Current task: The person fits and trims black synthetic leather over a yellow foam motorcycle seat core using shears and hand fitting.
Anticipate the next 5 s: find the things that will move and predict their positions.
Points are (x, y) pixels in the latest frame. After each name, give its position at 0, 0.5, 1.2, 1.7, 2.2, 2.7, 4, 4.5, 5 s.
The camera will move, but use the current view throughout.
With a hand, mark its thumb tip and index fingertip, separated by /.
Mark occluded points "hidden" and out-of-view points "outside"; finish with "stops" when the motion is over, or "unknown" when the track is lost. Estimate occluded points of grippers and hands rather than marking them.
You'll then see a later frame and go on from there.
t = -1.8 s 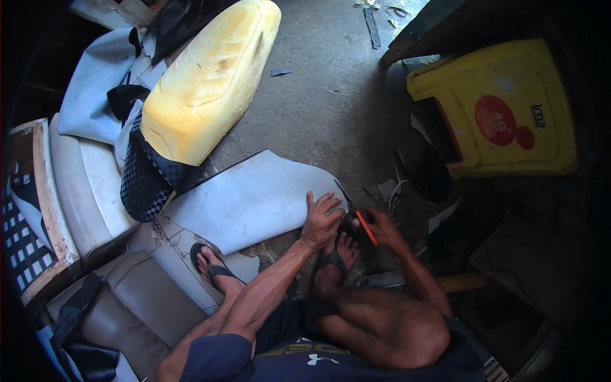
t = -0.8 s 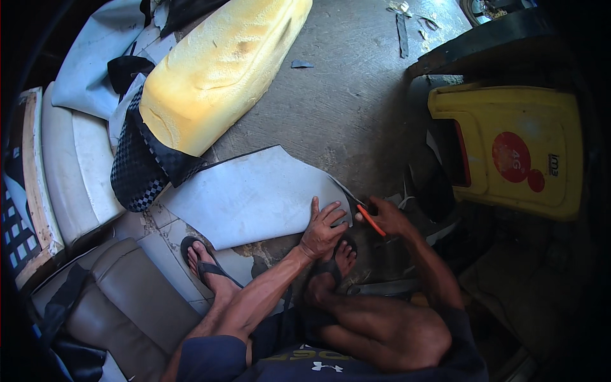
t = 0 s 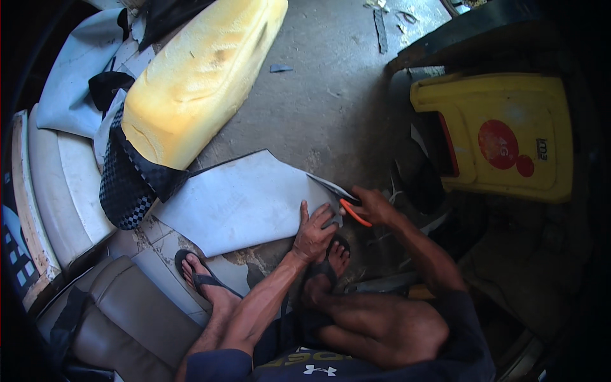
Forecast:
orange-handled shears: (346, 200) (341, 200) (335, 195) (326, 192) (323, 191) (365, 208) (353, 259) stops
large black leather panel with pale backing: (248, 202) (251, 202) (248, 202) (245, 201) (244, 200) (246, 200) (263, 215) (443, 213) (394, 140)
yellow foam motorcycle seat: (193, 94) (193, 94) (193, 94) (193, 94) (193, 94) (193, 94) (193, 94) (209, 88) (247, 129)
large black checkered leather panel: (129, 188) (129, 188) (129, 188) (129, 188) (129, 188) (129, 188) (129, 188) (148, 173) (273, 224)
thin curved leather strip: (329, 183) (329, 183) (329, 183) (329, 183) (329, 162) (339, 135) stops
left hand: (334, 235)/(336, 230) (335, 235)/(337, 228) (335, 234)/(338, 227) (333, 233)/(337, 226) (331, 233)/(336, 224) (334, 229)/(336, 224) (351, 261)/(354, 246) (116, 174)/(127, 180) (249, 250)/(256, 252)
right hand: (339, 214)/(353, 200) (337, 210)/(351, 198) (331, 206)/(347, 193) (324, 203)/(338, 188) (319, 201)/(335, 187) (358, 208)/(370, 209) (370, 249)/(362, 231) (517, 196)/(517, 183) (337, 208)/(337, 210)

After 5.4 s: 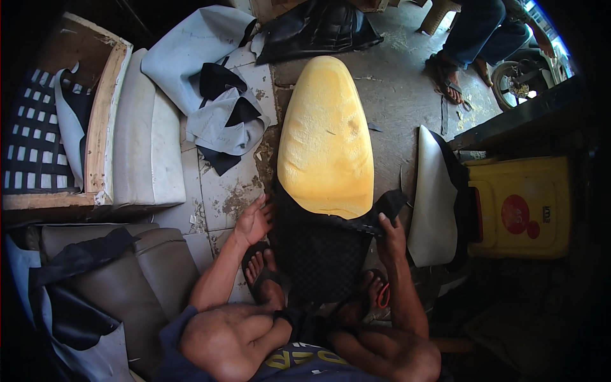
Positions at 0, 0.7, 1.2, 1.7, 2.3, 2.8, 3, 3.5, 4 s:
large black leather panel with pale backing: (437, 201) (437, 201) (437, 201) (437, 201) (437, 201) (466, 189) (528, 201) (527, 207) (550, 182)
large black checkered leather panel: (323, 258) (323, 241) (316, 242) (316, 247) (307, 268) (328, 271) stops
left hand: (262, 197)/(271, 194) (253, 175)/(261, 173) (239, 183)/(247, 181) (271, 178)/(273, 179) (276, 195)/(276, 195) (343, 149)/(342, 127) (496, 162)/(522, 71) (455, 123)/(452, 104) (428, 147)/(430, 152)
right hand: (382, 213)/(378, 208) (395, 192)/(397, 181) (386, 187)/(384, 178) (377, 179)/(374, 175) (404, 226)/(413, 223) (485, 216)/(489, 211) (578, 191)/(580, 185) unknown

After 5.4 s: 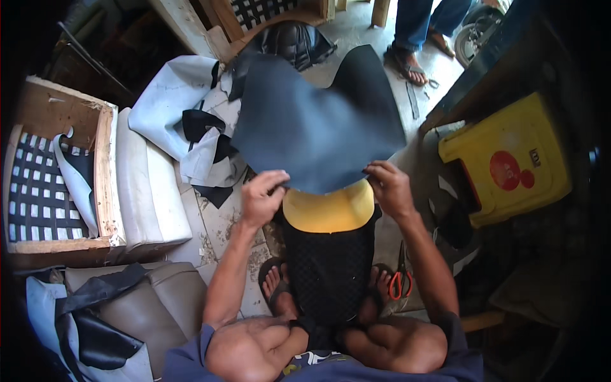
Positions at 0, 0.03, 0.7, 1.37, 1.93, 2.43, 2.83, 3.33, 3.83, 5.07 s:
large black leather panel with pale backing: (318, 129) (316, 138) (322, 157) (324, 167) (324, 167) (327, 172) (321, 167) (333, 161) stops
large black checkered leather panel: (329, 272) (329, 272) (329, 272) (329, 272) (329, 272) (329, 272) (329, 272) (329, 272) (329, 272) (349, 270)
left hand: (281, 188)/(285, 176) (283, 195)/(287, 185) (275, 189)/(276, 187) (280, 206)/(272, 205) (279, 208)/(273, 208) (264, 196)/(263, 194) (271, 197)/(268, 199) (335, 177)/(338, 162) (364, 198)/(365, 190) (325, 221)/(331, 203)
right hand: (370, 175)/(367, 168) (368, 183)/(365, 176) (370, 183)/(371, 192) (382, 193)/(385, 197) (374, 199)/(375, 203) (385, 181)/(388, 178) (366, 192)/(368, 199) (368, 219)/(360, 226) (367, 204)/(360, 206) (411, 214)/(402, 216)

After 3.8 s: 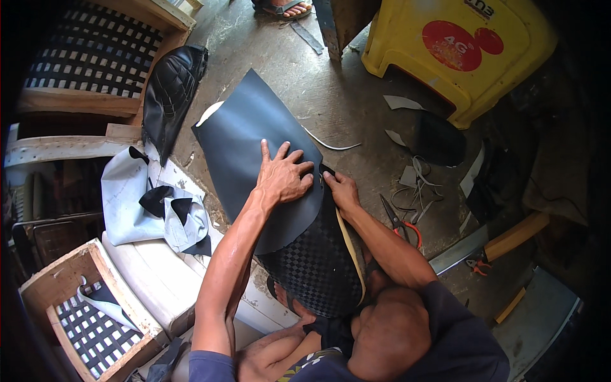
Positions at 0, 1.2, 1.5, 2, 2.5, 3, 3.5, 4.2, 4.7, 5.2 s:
large black checkered leather panel: (315, 269) (314, 273) (315, 288) (310, 277) (314, 271) stops
left hand: (308, 177)/(309, 164) (282, 227)/(277, 206) (308, 258)/(305, 241) (254, 277)/(250, 274) (243, 250)/(239, 246) (263, 196)/(263, 178) (306, 169)/(307, 162) (311, 174)/(308, 165) (317, 180)/(310, 166) (302, 171)/(301, 151)
right hand: (326, 173)/(323, 177) (370, 163)/(361, 170) (370, 192)/(363, 203) (381, 165)/(376, 170) (352, 150)/(349, 153) (334, 161)/(333, 165) (326, 166)/(331, 171) (319, 166)/(326, 171) stops

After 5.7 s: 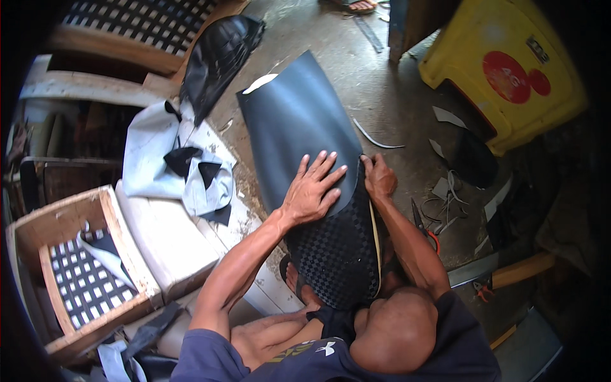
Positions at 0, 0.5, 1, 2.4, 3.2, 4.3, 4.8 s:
large black leather panel with pale backing: (299, 134) (298, 146) (299, 126) (298, 121) (294, 122) (288, 128) (295, 124)
yellow foam motorcycle seat: (311, 181) (311, 181) (311, 181) (311, 181) (311, 181) (311, 181) (302, 163)
large black checkered leather panel: (336, 256) (340, 256) (341, 230) (345, 225) (350, 223) (233, 102) (233, 102)
small checkered leather piece with white backing: (209, 176) (209, 176) (209, 176) (209, 176) (209, 176) (201, 189) (292, 255)
left hand: (334, 190)/(340, 166) (291, 228)/(277, 209) (274, 206)/(282, 206) (270, 199)/(269, 192) (275, 193)/(276, 186) (185, 192)/(184, 191) (297, 267)/(310, 265)
right hand: (364, 156)/(372, 161) (366, 155)/(376, 159) (384, 135)/(388, 142) (348, 132)/(363, 128) (343, 129)/(352, 122) (376, 184)/(388, 165) (253, 80)/(255, 66)

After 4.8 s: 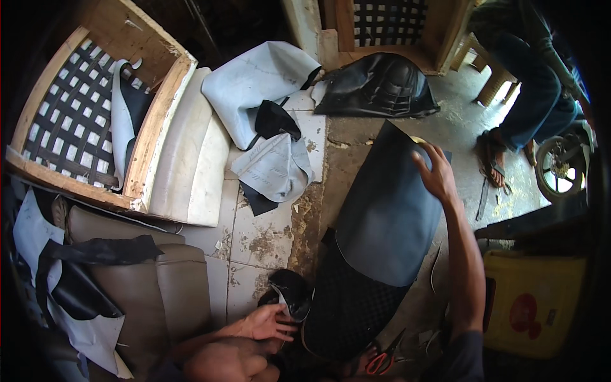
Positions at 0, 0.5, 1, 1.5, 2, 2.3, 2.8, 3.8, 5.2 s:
large black leather panel with pale backing: (390, 208) (405, 235) (395, 263) (359, 245) (372, 261) stops
yellow foam motorcycle seat: (375, 246) (366, 264) (361, 231) (361, 219) (369, 235) stops
small checkered leather piece with white backing: (291, 294) (269, 252) (251, 151) (304, 186) (359, 312) (375, 333) (364, 332) (361, 311) (382, 325)
left hand: (283, 304)/(293, 310) (252, 238)/(267, 242) (221, 167)/(240, 152) (301, 190)/(312, 190) (313, 320)/(336, 317) (333, 347)/(349, 317) (357, 336)/(360, 316) (321, 333)/(342, 339) (354, 321)/(352, 313)
right hand: (414, 158)/(420, 146) (446, 181)/(452, 183) (448, 283)/(452, 294) (397, 308)/(393, 315) (390, 324)/(377, 322) (367, 333)/(375, 316) (360, 344)/(367, 322) (385, 325)/(386, 316) (372, 334)/(385, 316)

